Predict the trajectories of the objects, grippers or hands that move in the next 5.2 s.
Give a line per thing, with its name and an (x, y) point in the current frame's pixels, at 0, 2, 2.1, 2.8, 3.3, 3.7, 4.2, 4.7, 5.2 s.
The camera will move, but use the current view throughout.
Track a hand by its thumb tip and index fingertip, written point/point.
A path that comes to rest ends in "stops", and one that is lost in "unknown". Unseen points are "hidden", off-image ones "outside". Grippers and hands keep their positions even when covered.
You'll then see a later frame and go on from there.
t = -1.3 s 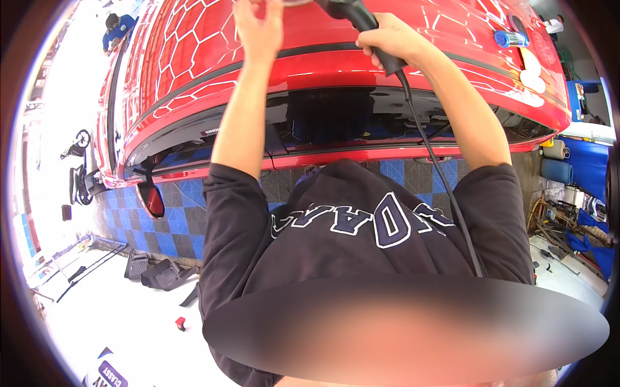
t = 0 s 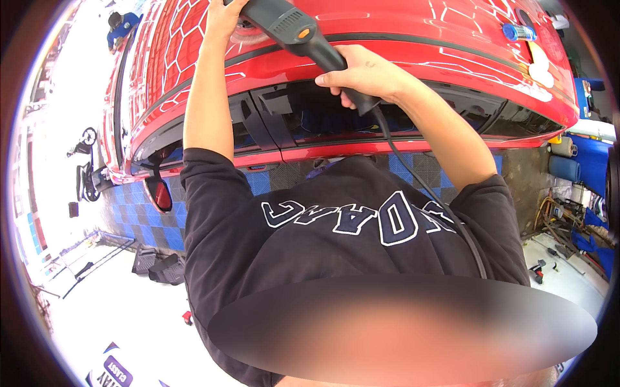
black corded electric polisher: (295, 30) (395, 34) (401, 34) (453, 61) (402, 59) (346, 67) (383, 61) (461, 77) (489, 85)
left hand: outside outside outside outside outside outside outside (467, 16)/outside (497, 38)/outside
right hand: (320, 82)/(326, 75) (400, 99)/(399, 90) (404, 98)/(402, 88) (445, 103)/(441, 88) (405, 125)/(402, 108) (372, 135)/(365, 111) (397, 131)/(390, 110) (447, 127)/(447, 113) (468, 122)/(467, 107)

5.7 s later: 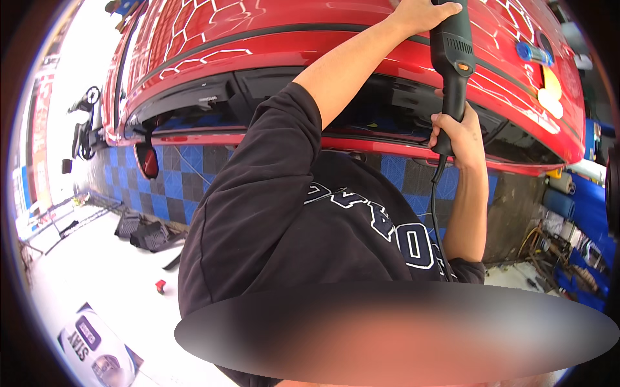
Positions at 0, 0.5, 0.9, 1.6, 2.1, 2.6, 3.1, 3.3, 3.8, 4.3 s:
black corded electric polisher: (453, 53) (350, 21) (299, 9) outside (499, 10) outside (502, 13) (510, 19) (465, 17) outside
left hand: (456, 9)/outside outside outside (325, 19)/outside (324, 28)/(310, 3) (316, 27)/(304, 6) (313, 27)/(303, 8) (314, 27)/(305, 9) (312, 26)/(303, 9) (305, 26)/(301, 9)
right hand: (436, 115)/(436, 94) (353, 89)/(356, 72) (290, 61)/(307, 55) outside/(393, 3) (486, 12)/(486, 18) (463, 6)/(462, 11) (489, 17)/(489, 22) (496, 17)/(496, 22) outside outside/(390, 2)

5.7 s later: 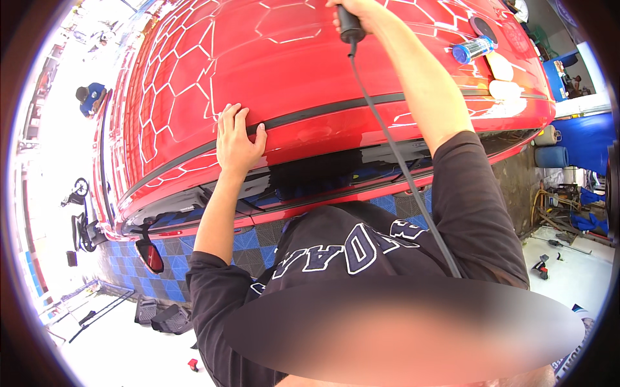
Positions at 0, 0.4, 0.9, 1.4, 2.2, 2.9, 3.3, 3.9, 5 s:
black corded electric polisher: (349, 23) (245, 11) (234, 24) (321, 1) (404, 7) (343, 4) (303, 8) (271, 10) (258, 12)
right hand: (326, 3)/(331, 9) (238, 32)/(245, 31) (205, 17)/(208, 17) outside outside outside outside outside/(249, 1) (232, 7)/(238, 8)

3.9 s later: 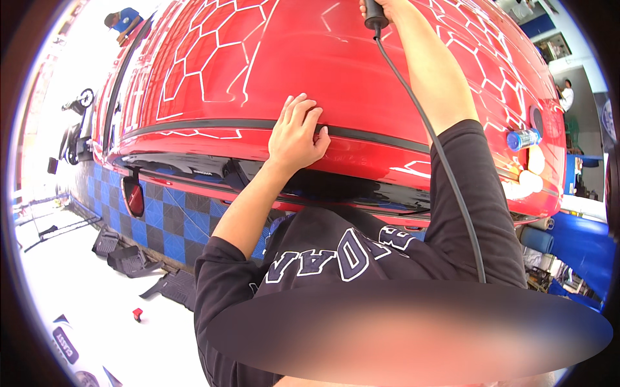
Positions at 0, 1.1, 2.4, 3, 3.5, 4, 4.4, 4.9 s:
black corded electric polisher: (374, 14) (362, 9) (342, 4) (321, 7) (314, 31) (321, 74) (320, 110) (298, 121)
left hand: (321, 127)/(320, 109) (323, 126)/(320, 112) (323, 124)/(321, 114) (325, 122)/(323, 113) (330, 123)/(328, 117) (318, 132)/(319, 118) (267, 16)/outside (247, 16)/(241, 22)
right hand: outside outside outside (329, 40)/(334, 42) (319, 68)/(324, 65) (325, 114)/(327, 102) (322, 162)/(330, 143) (297, 197)/(310, 176)

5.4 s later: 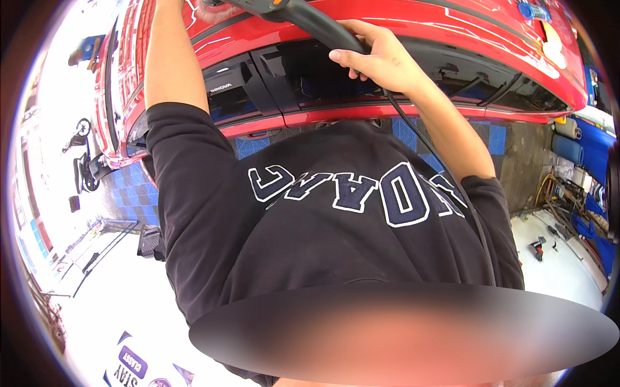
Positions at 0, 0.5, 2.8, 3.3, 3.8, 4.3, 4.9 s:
black corded electric polisher: (274, 7) (325, 2) outside outside outside outside (404, 5)
right hand: (331, 55)/(329, 32) (380, 64)/(377, 48) (357, 51)/(358, 30) (426, 59)/(434, 6) (418, 63)/(428, 28) (376, 65)/(387, 43) (426, 74)/(433, 55)

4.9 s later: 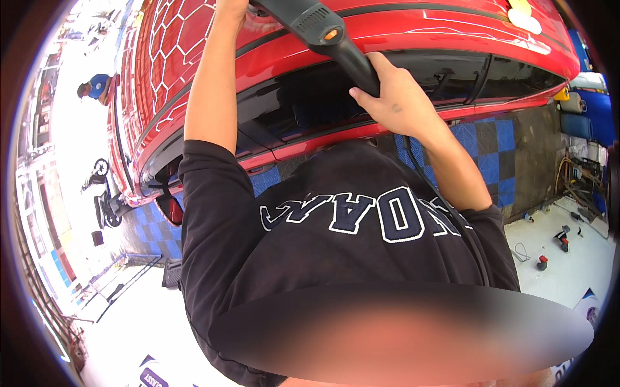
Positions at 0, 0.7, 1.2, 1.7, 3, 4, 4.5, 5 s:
black corded electric polisher: (321, 28) (385, 30) (307, 49) (318, 53) (368, 46) (396, 43) (423, 51) (432, 44)
right hand: (356, 91)/(365, 68) (398, 96)/(410, 82) (344, 109)/(352, 87) (348, 113)/(356, 90) (378, 108)/(390, 87) (406, 105)/(416, 89) (423, 108)/(434, 93) (433, 104)/(443, 91)

